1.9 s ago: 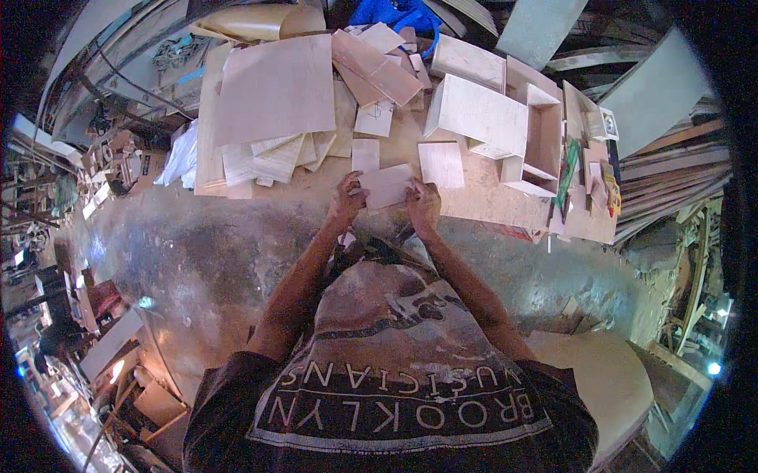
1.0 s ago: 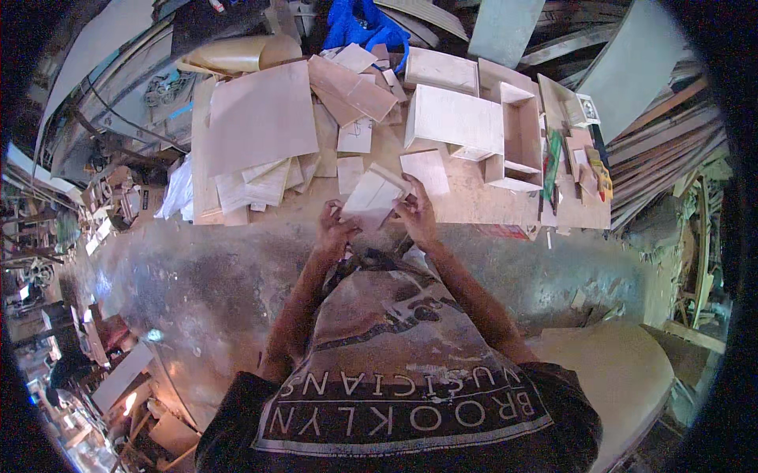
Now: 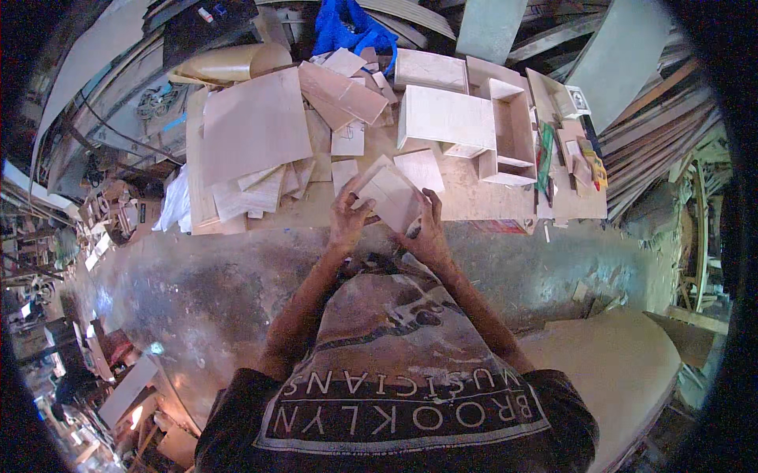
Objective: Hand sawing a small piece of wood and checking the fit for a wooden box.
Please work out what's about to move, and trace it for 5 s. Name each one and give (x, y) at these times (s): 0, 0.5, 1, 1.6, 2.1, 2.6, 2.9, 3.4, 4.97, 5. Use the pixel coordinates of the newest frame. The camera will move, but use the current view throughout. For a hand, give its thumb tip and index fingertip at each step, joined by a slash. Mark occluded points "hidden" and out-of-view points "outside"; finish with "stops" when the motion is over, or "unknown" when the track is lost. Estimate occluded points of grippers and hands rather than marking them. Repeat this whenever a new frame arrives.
stacked small rectangular plywood pieces: (390, 195) (394, 195) (368, 198) (372, 200) (401, 206) (403, 199) (414, 195) (400, 184) (384, 186) (384, 186)
pale square plywood piece: (419, 171) (419, 171) (419, 171) (441, 179) stops
left hand: (374, 203)/(361, 177) (377, 202)/(368, 180) (351, 204)/(341, 194) (359, 205)/(347, 196) (377, 209)/(369, 202) (374, 203)/(371, 193) (387, 206)/(385, 186) (380, 193)/(369, 172) (369, 190)/(356, 172) (369, 190)/(356, 172)
right hand: (396, 234)/(417, 189) (396, 226)/(420, 188) (403, 215)/(426, 185) (424, 201)/(438, 178) (420, 211)/(426, 204) (421, 214)/(425, 209) (426, 217)/(425, 222) (419, 205)/(415, 201) (402, 212)/(415, 171) (402, 212)/(415, 171)

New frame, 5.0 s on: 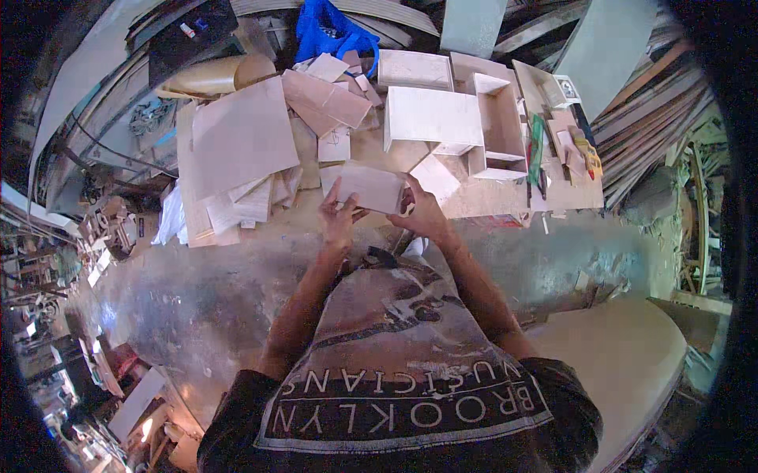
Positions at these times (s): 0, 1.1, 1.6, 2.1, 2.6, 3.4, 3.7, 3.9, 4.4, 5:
stacked small rectangular plywood pieces: (372, 189) (389, 200) (387, 198) (387, 198) (382, 197) (380, 193) (383, 199) stops
left hand: (356, 195)/(343, 177) (379, 210)/(374, 185) (381, 213)/(382, 192) (379, 213)/(383, 194) (372, 210)/(376, 194) (375, 211)/(382, 197) (366, 212)/(381, 197) (360, 216)/(373, 200) (357, 220)/(372, 202) (365, 214)/(379, 202)
right hand: (390, 215)/(402, 173) (397, 218)/(399, 215) (398, 215)/(405, 214) (398, 215)/(414, 194) (393, 216)/(402, 198) (397, 216)/(401, 202) (457, 226)/(459, 224) (535, 201)/(534, 200) (539, 199)/(538, 195) (522, 209)/(519, 205)

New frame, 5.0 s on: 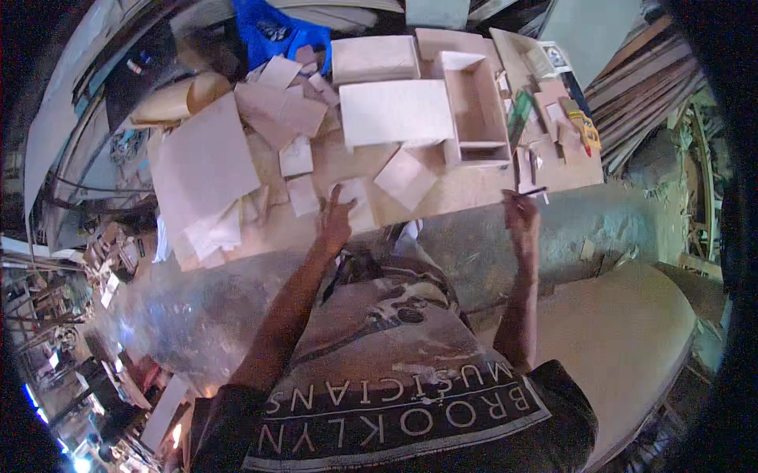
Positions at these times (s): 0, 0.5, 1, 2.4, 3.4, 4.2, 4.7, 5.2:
black pen: (528, 193) (384, 201) (373, 199) (373, 203) (378, 250) (362, 246) (384, 242) (385, 243)
right hand: (504, 201)/(502, 196) (380, 196)/(378, 188) (372, 194)/(370, 186) (378, 204)/(375, 193) (372, 244)/(371, 242) (363, 242)/(362, 237) (385, 237)/(385, 232) (388, 238)/(388, 233)

